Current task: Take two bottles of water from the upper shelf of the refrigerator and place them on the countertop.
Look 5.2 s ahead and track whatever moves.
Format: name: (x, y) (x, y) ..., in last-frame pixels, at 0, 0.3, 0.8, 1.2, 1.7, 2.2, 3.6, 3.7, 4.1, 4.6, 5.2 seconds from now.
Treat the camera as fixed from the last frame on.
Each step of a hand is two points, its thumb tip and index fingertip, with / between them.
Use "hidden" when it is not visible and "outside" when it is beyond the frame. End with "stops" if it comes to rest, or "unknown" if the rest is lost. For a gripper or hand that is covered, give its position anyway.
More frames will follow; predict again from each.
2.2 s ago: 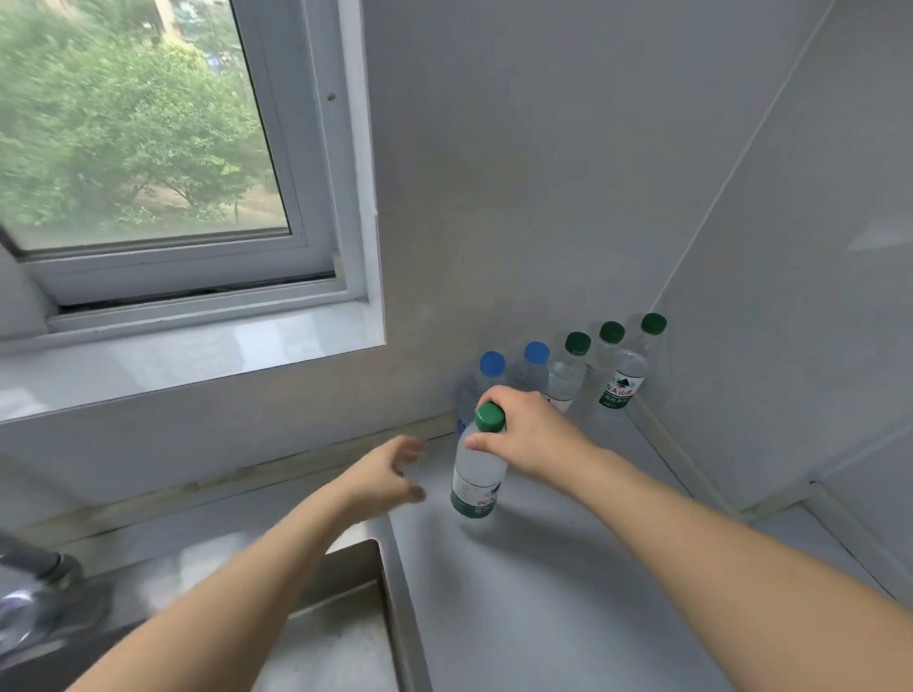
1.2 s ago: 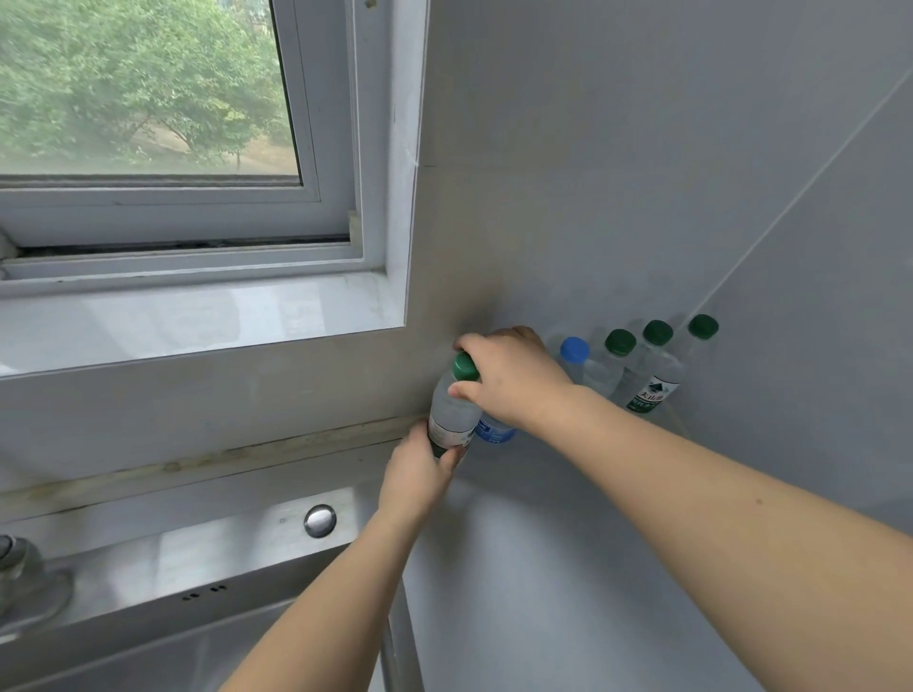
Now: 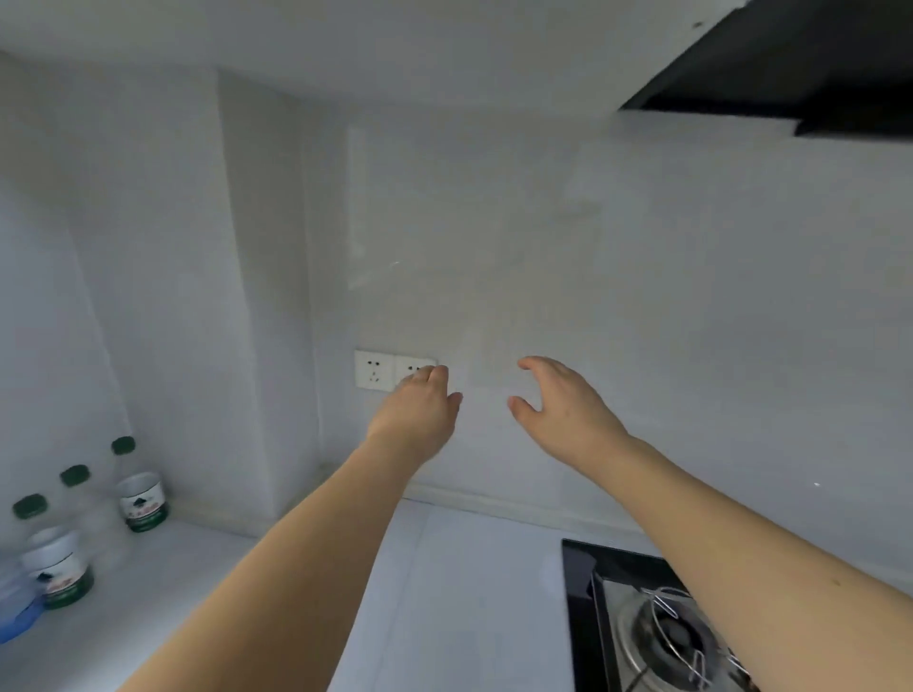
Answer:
left hand: (454, 387)/(440, 370) (726, 387)/(705, 354) outside unknown
right hand: (511, 391)/(521, 355) (812, 415)/(829, 371) unknown

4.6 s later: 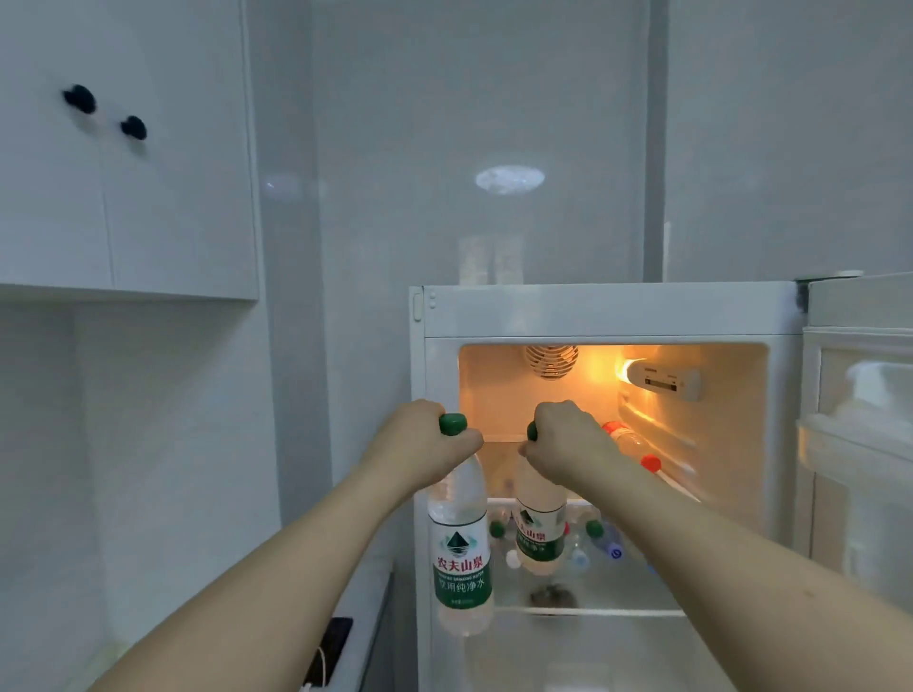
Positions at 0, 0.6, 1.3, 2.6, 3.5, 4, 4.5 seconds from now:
green-capped water bottle with green and white label: (459, 531) outside hidden hidden hidden hidden hidden
green-capped water bottle with green and white label: (539, 507) outside hidden hidden hidden hidden hidden
left hand: (469, 435)/(437, 439) outside unknown
right hand: (527, 441)/(542, 447) (115, 683)/(152, 668) unknown

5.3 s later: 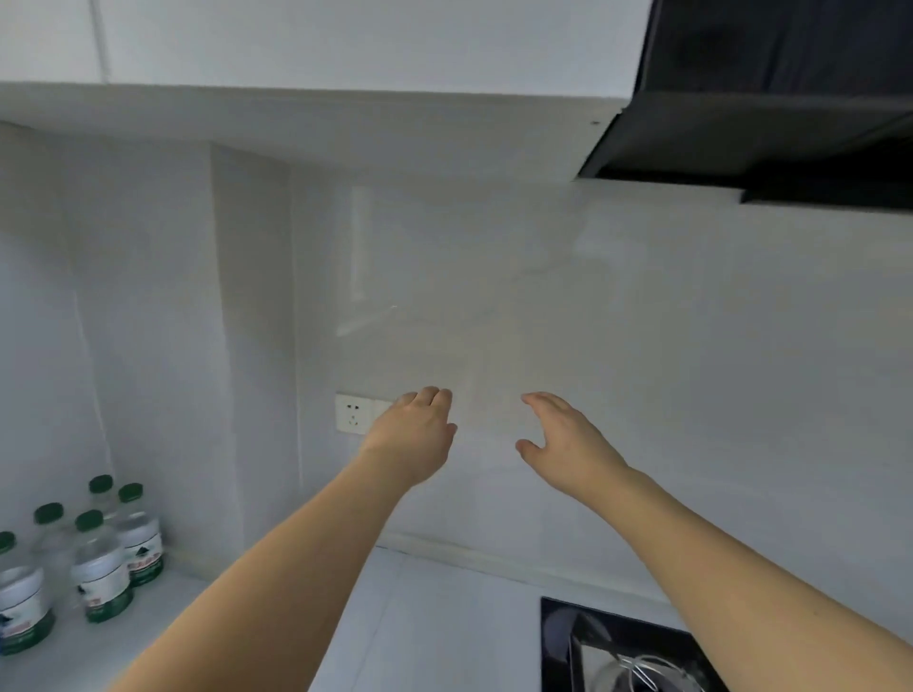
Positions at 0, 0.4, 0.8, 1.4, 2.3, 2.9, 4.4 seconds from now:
left hand: (452, 418)/(446, 391) (813, 474)/(796, 427) outside unknown
right hand: (519, 435)/(523, 390) outside unknown

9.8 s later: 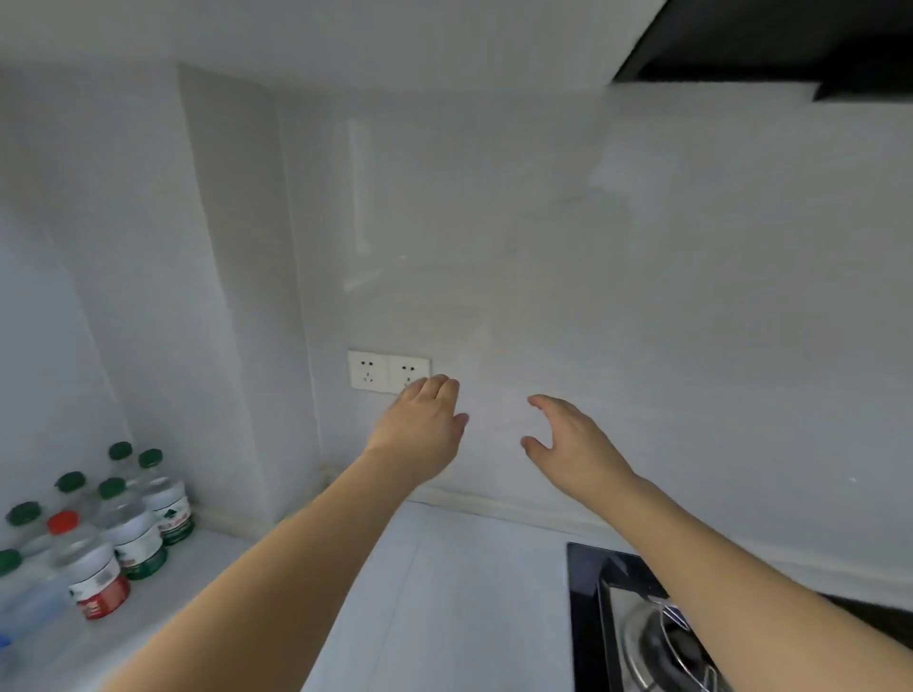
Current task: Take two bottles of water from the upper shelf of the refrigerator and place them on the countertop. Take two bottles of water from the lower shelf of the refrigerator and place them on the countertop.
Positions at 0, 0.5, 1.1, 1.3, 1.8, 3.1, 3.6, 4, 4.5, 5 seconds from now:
left hand: (463, 407)/(454, 376) outside unknown
right hand: (525, 432)/(531, 391) outside unknown

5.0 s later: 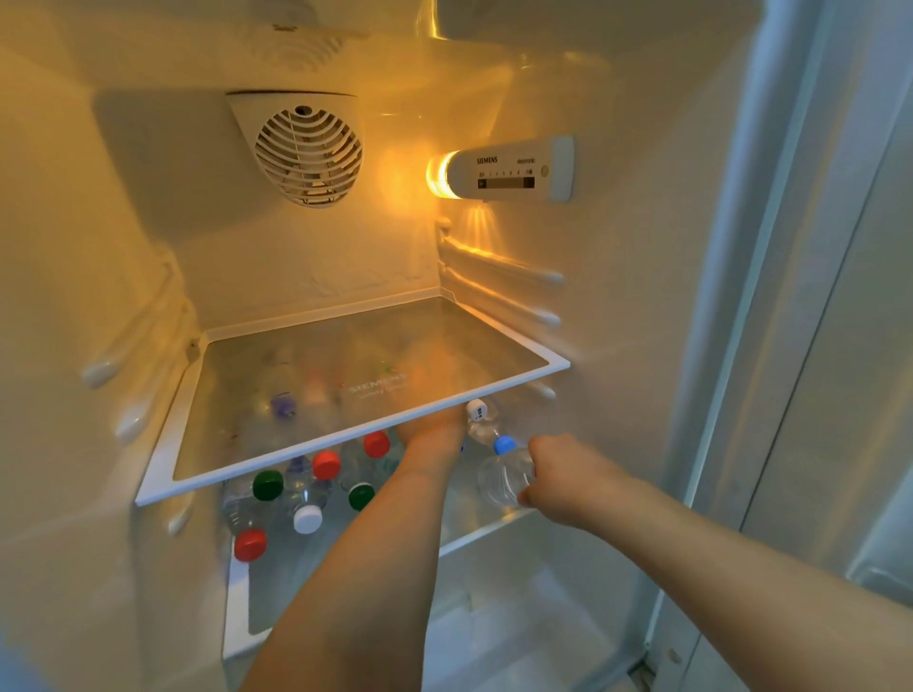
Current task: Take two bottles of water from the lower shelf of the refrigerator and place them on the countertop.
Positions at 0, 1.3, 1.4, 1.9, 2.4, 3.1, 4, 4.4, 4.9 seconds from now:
unlabelled clear bottle with red cap: (508, 478) outside outside hidden hidden hidden hidden hidden hidden
left hand: (447, 400)/(450, 414) (337, 673)/(316, 655) outside unknown
right hand: (524, 486)/(527, 466) outside/(527, 682) outside unknown

